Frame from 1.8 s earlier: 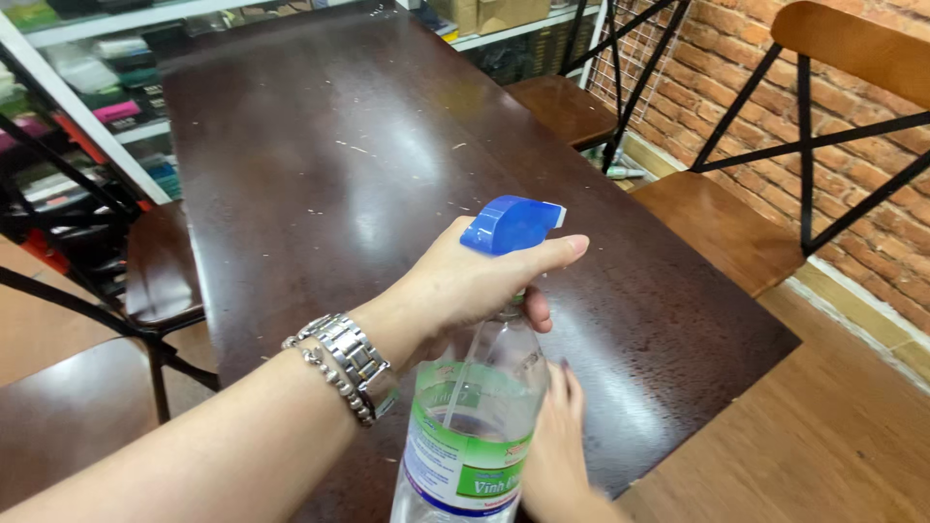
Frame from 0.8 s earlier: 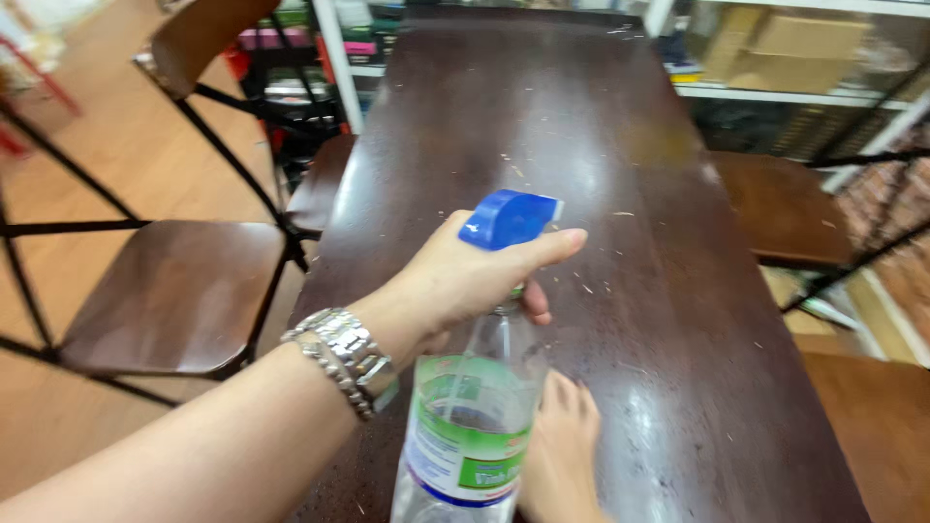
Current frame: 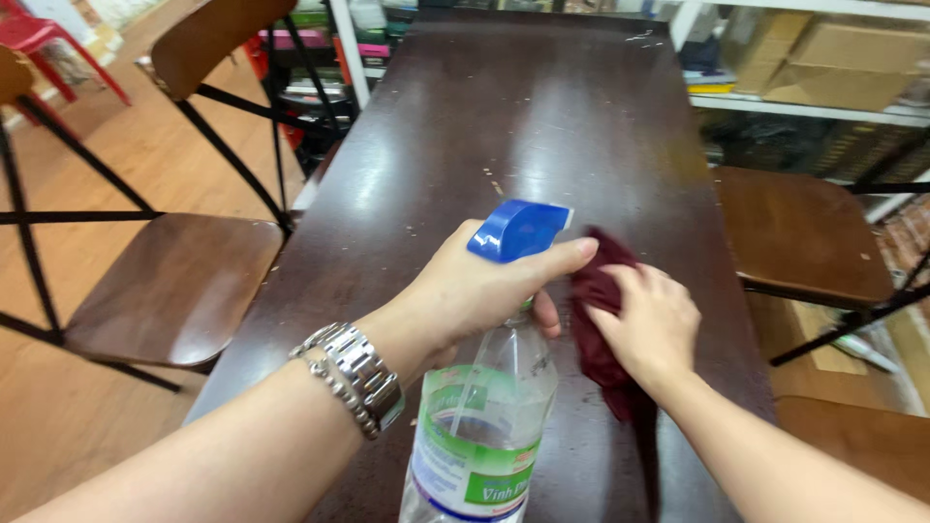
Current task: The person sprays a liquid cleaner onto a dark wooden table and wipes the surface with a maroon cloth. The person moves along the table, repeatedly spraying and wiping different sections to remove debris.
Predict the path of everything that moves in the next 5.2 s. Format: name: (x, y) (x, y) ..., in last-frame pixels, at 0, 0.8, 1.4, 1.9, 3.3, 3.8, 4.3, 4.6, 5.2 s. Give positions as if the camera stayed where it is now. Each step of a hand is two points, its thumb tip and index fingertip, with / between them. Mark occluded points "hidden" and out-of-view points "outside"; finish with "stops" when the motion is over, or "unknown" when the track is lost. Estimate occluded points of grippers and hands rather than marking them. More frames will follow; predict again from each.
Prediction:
clear spray bottle with blue nozzle and green label: (488, 389) (559, 412) (509, 454) (417, 450) (133, 461) (184, 483) (293, 486) (348, 496) outside
maroon cloth: (610, 331) (624, 446) hidden hidden hidden (386, 436) (484, 431) (512, 448) (555, 406)
left hand: (593, 251)/(576, 274) (696, 301)/(654, 332) (648, 328)/(611, 350) (531, 309)/(509, 330) (177, 283)/(198, 301) (242, 307)/(260, 329) (372, 326)/(372, 352) (437, 335)/(427, 374) (446, 405)/(444, 419)
right hand: (588, 314)/(607, 275) (590, 477)/(623, 422) (549, 450)/(578, 411) (493, 442)/(512, 396) (307, 464)/(313, 404) (375, 456)/(388, 397) (472, 461)/(483, 405) (475, 388)/(486, 362) (538, 413)/(555, 370)

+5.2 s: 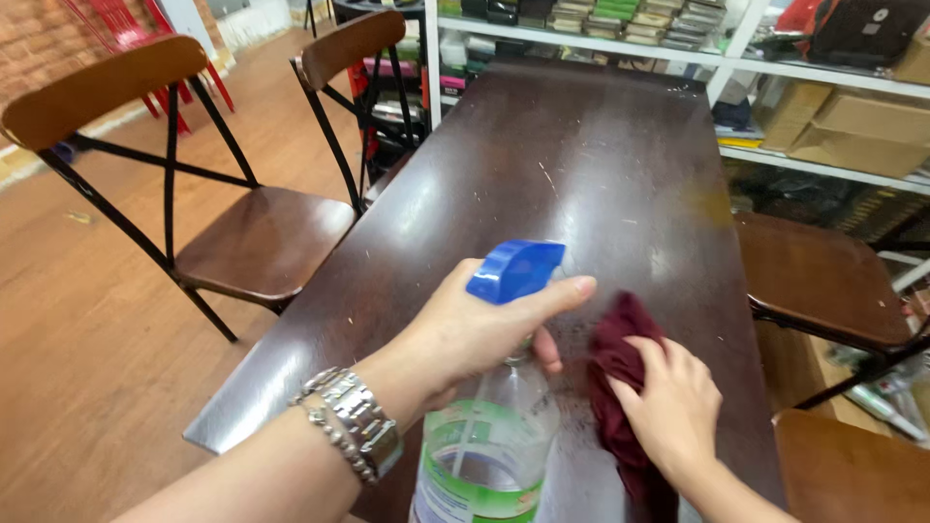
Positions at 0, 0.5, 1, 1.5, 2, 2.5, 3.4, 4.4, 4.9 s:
clear spray bottle with blue nozzle and green label: (493, 414) (531, 474) outside (523, 522) (542, 474) (600, 407) (598, 375) (637, 247) (639, 248)
maroon cloth: (622, 389) (623, 386) (569, 406) (547, 388) (529, 371) (520, 337) (571, 347) (606, 258) (632, 230)
left hand: (590, 290)/(572, 320) (628, 322)/(603, 353) (613, 351)/(591, 375) (566, 329)/(545, 369) (550, 293)/(531, 338) (567, 253)/(546, 295) (591, 231)/(574, 267) (612, 146)/(605, 184) (616, 145)/(599, 177)
right hand: (606, 394)/(623, 358) (613, 392)/(619, 350) (554, 423)/(546, 374) (529, 403)/(529, 368) (513, 366)/(504, 333) (514, 335)/(509, 315) (579, 388)/(560, 341) (614, 274)/(596, 235) (629, 248)/(619, 211)

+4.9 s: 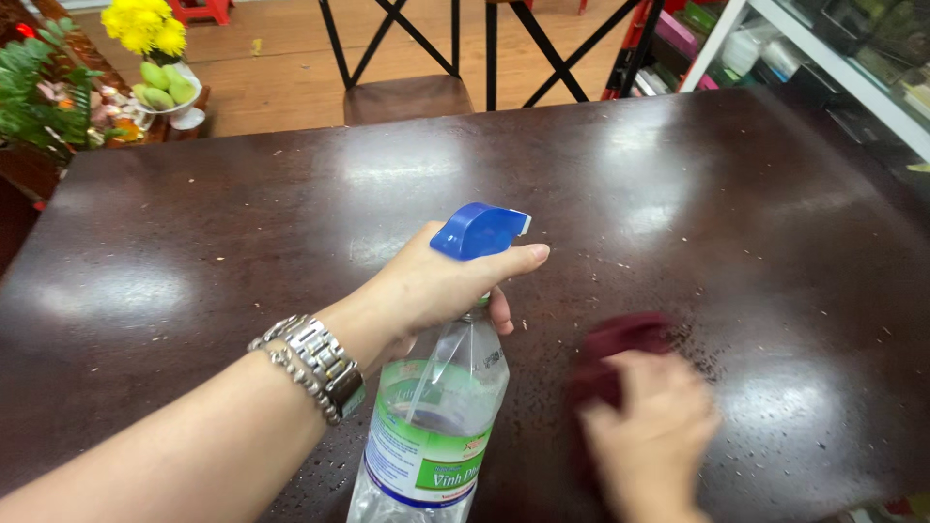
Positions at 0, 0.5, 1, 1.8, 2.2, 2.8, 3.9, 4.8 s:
clear spray bottle with blue nozzle and green label: (443, 381) (437, 375) (452, 351) (521, 312) (592, 284) (601, 296) (600, 331) (706, 334)
maroon cloth: (607, 378) (607, 388) (535, 193) (635, 227) (620, 169) (667, 209) (712, 307) (696, 312)
left hand: (540, 253)/(519, 275) (536, 250)/(517, 268) (537, 229)/(520, 255) (581, 190)/(554, 217) (639, 159)/(620, 186) (653, 175)/(636, 197) (678, 215)/(650, 247) (796, 198)/(769, 233)
right hand: (585, 391)/(614, 346) (579, 397)/(612, 347) (545, 219)/(545, 187) (608, 231)/(622, 190) (612, 181)/(614, 147) (648, 213)/(662, 176) (680, 324)/(699, 279) (686, 308)/(682, 278)

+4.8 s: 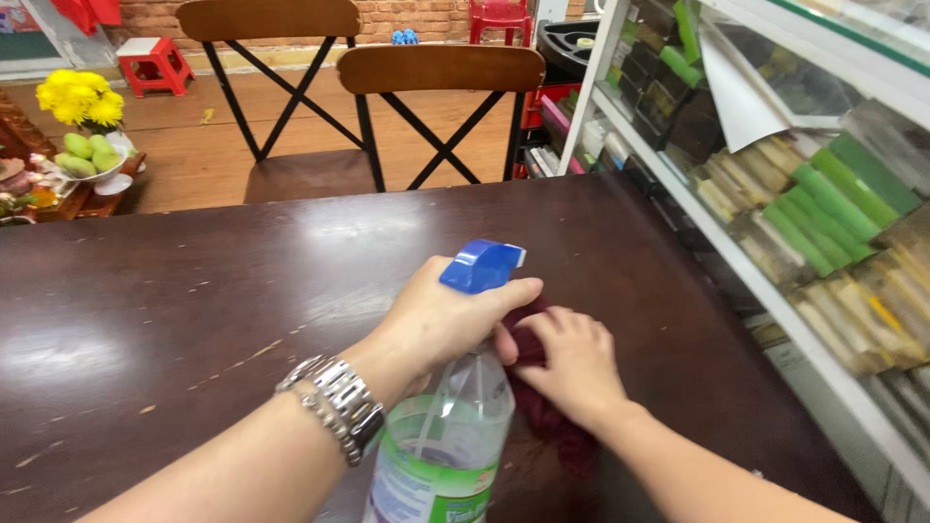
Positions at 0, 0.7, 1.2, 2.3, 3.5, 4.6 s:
clear spray bottle with blue nozzle and green label: (449, 410) (524, 351) (555, 344) (617, 476) outside (236, 416)
maroon cloth: (541, 381) (606, 331) (618, 261) (665, 479) (527, 486) (405, 326)
left hand: (536, 287)/(522, 316) (575, 233)/(560, 264) (610, 236)/(589, 267) (729, 367)/(696, 388) (535, 389)/(507, 416) (304, 268)/(301, 294)
right hand: (531, 376)/(533, 346) (577, 331)/(594, 286) (600, 271)/(616, 236) (639, 520)/(673, 452) (500, 443)/(515, 397) (385, 326)/(395, 287)

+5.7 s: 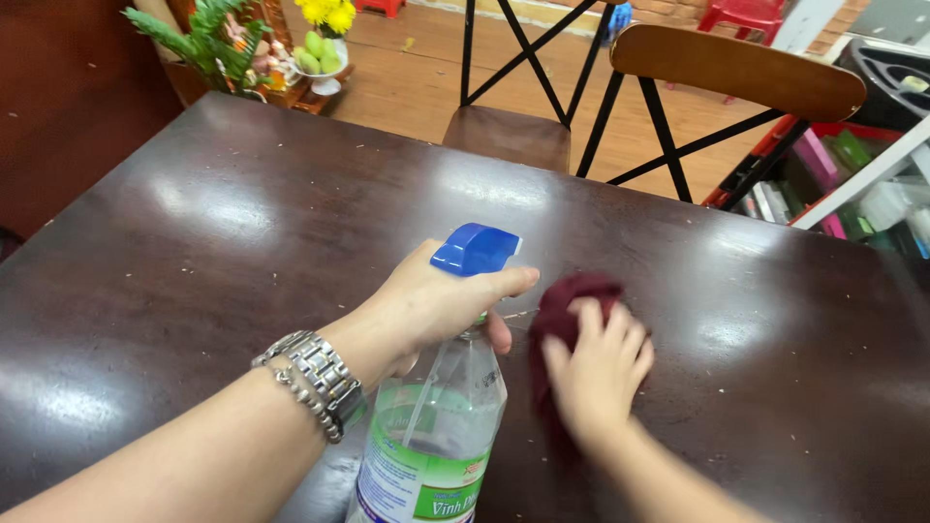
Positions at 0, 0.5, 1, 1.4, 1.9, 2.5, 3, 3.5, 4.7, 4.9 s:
clear spray bottle with blue nozzle and green label: (440, 395) (346, 381) (316, 387) (335, 407) (303, 417) (218, 412) (88, 408) (12, 415) outside outside
maroon cloth: (567, 341) (528, 333) (489, 361) (470, 401) (449, 408) (418, 356) (330, 339) (287, 335) (270, 313) (279, 329)
left hand: (531, 275)/(515, 300) (452, 276)/(442, 296) (424, 285)/(422, 301) (452, 301)/(433, 328) (412, 299)/(397, 334) (313, 289)/(317, 310) (186, 282)/(205, 304) (109, 283)/(134, 304) (53, 271)/(79, 290) (63, 256)/(78, 282)
right hand: (539, 338)/(566, 302) (506, 324)/(535, 291) (465, 349)/(491, 309) (450, 359)/(467, 329) (420, 359)/(441, 335) (392, 353)/(417, 312) (311, 346)/(330, 297) (269, 344)/(286, 304) (248, 321)/(263, 275) (184, 427)/(190, 368)

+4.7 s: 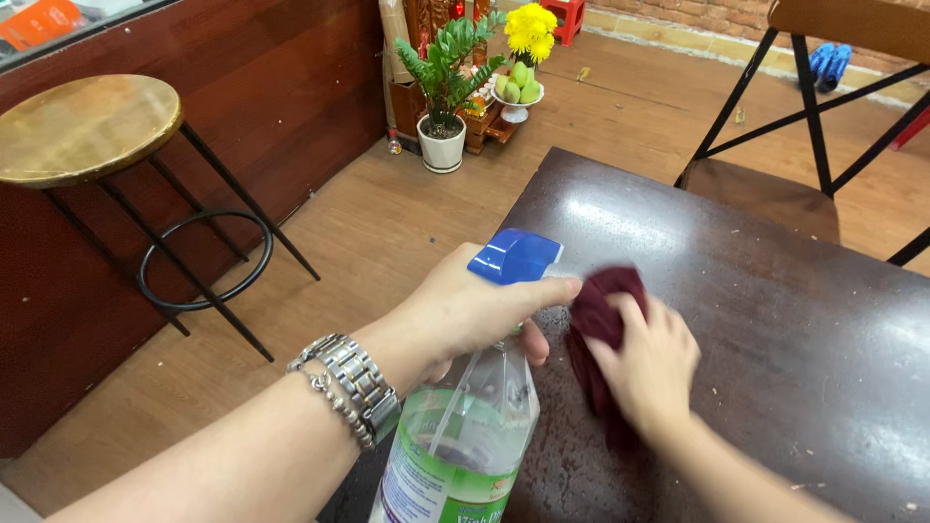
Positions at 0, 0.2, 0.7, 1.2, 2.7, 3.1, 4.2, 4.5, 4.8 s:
clear spray bottle with blue nozzle and green label: (471, 398) (476, 381) (484, 304) (509, 278) (641, 171) (662, 176) (719, 275) (724, 318) (739, 370)
maroon cloth: (604, 341) (609, 359) (619, 405) (706, 423) (698, 299) hidden hidden outside outside
left hand: (573, 286)/(555, 301) (579, 272)/(553, 294) (595, 232)/(571, 254) (620, 224)/(609, 241) (759, 158)/(725, 178) (787, 177)/(741, 193) (883, 325)/(821, 325) (901, 401)/(846, 395) outside/(861, 466)
right hand: (577, 343)/(603, 302) (511, 432)/(526, 377) (592, 396)/(637, 375) (687, 388)/(746, 391) (709, 278)/(747, 276) (692, 256)/(712, 262) (698, 380)/(759, 389) outside (756, 506)/outside

